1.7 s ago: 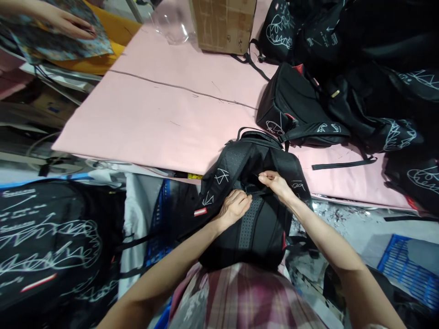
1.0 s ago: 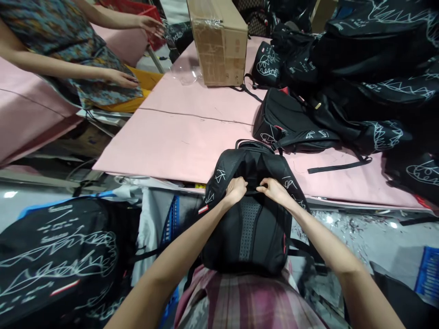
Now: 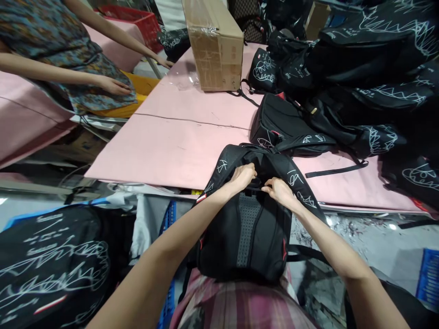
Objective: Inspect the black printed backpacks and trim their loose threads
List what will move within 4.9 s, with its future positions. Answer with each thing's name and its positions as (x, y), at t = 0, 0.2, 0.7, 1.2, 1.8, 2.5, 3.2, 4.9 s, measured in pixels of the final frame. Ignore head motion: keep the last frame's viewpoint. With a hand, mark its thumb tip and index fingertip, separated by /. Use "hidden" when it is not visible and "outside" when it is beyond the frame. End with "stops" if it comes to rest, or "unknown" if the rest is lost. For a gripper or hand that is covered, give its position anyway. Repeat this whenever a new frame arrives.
black printed backpack: (247, 215) (248, 214) (252, 214) (251, 216) (248, 213) (250, 208) (240, 214) (244, 206)
small black thread snips: (263, 186) (263, 185) (265, 185) (263, 184) (262, 182) (264, 175) (219, 202) (274, 297)
left hand: (255, 176)/(257, 175) (256, 176)/(257, 177) (256, 178)/(258, 180) (255, 179)/(257, 183) (253, 178)/(254, 183) (247, 175)/(247, 183) unknown
right hand: (263, 188)/(264, 187) (263, 187)/(264, 187) (265, 186)/(265, 185) (267, 184)/(267, 183) (263, 181)/(263, 182) (265, 177)/(263, 175) (219, 207)/(219, 199) (275, 295)/(273, 295)

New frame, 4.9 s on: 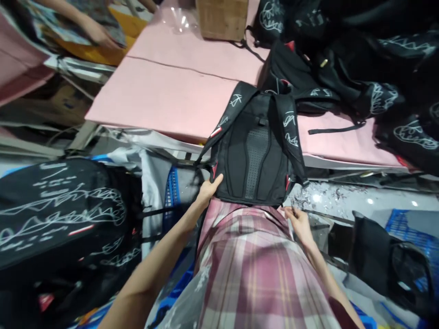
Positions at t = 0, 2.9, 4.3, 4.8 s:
black printed backpack: (255, 149) (275, 159) (269, 156) (264, 152)
small black thread snips: (284, 210) (236, 223) (315, 196) (300, 193)
left hand: (223, 177)/(224, 180) (248, 188)/(248, 191) (252, 183)/(246, 188) (254, 194)/(256, 191)
right hand: (285, 208)/(282, 211) (241, 221)/(240, 219) (305, 198)/(306, 196) (299, 189)/(294, 195)

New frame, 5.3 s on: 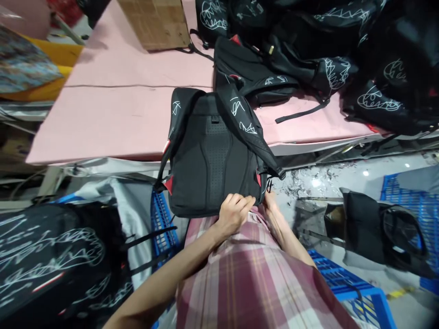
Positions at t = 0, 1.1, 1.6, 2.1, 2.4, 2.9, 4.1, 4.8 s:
black printed backpack: (215, 155) (215, 156) (217, 161) (215, 164) (211, 166) (219, 168) (213, 162) (210, 156)
small black thread snips: (269, 186) (266, 191) (273, 189) (294, 180) (276, 175) (246, 193) (203, 133) (189, 113)
left hand: (248, 206)/(255, 199) (243, 218)/(252, 216) (162, 178)/(173, 181) (144, 175)/(145, 175) (150, 171)/(159, 170) (203, 201)/(205, 195) (223, 189)/(216, 193) (182, 114)/(185, 118)
right hand: (261, 184)/(259, 191) (259, 191)/(259, 195) (263, 189)/(261, 192) (278, 176)/(282, 174) (268, 172)/(270, 170) (238, 193)/(243, 199) (208, 131)/(197, 126) (193, 120)/(196, 108)

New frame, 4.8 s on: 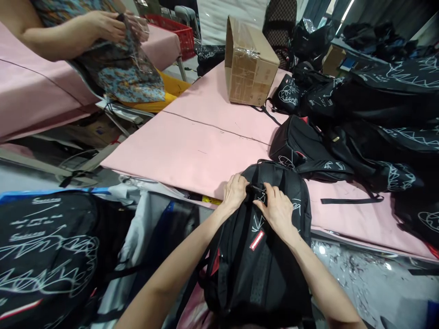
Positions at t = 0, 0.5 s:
right hand: (258, 198)/(264, 186) (258, 187)/(261, 188)

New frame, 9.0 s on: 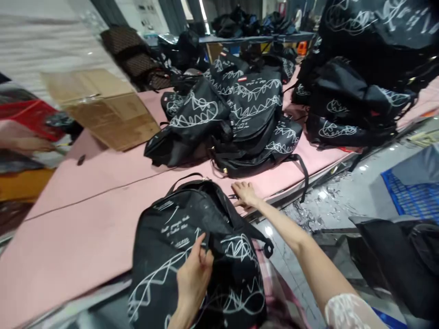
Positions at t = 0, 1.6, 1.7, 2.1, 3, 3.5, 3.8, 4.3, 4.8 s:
black printed backpack: (195, 260) (180, 282) (179, 281) (196, 272) (196, 265) (196, 264) (195, 264) (196, 267) (192, 287)
small black thread snips: (235, 196) (235, 196) (235, 196) (239, 196) (226, 206) (219, 207) (218, 208) (243, 197) (224, 268)
left hand: (208, 250)/(204, 236) (204, 266)/(213, 251) (200, 265)/(209, 250) (232, 252)/(231, 241) (203, 209)/(205, 212) (210, 209)/(211, 210) (210, 209)/(213, 210) (184, 200)/(181, 195) outside

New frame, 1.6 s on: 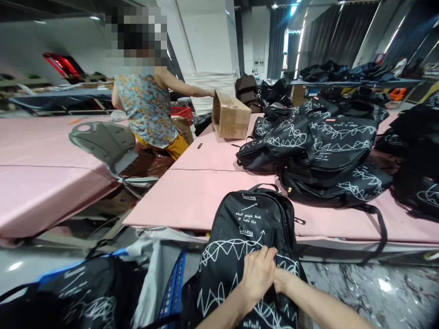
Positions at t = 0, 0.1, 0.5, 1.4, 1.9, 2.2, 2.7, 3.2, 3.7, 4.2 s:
black printed backpack: (247, 260) (246, 259) (250, 263) (255, 257) (254, 256) (253, 255) (251, 259) (255, 271) stops
small black thread snips: (299, 220) (299, 220) (296, 219) (291, 222) (283, 219) (282, 219) (309, 222) (286, 275) (288, 286) (290, 290)
left hand: (266, 260)/(276, 253) (264, 258)/(272, 251) (283, 268)/(283, 257) (270, 214)/(269, 217) (274, 217)/(273, 218) (274, 217)/(274, 219) (258, 199)/(256, 194) outside outside (200, 286)/(195, 291)

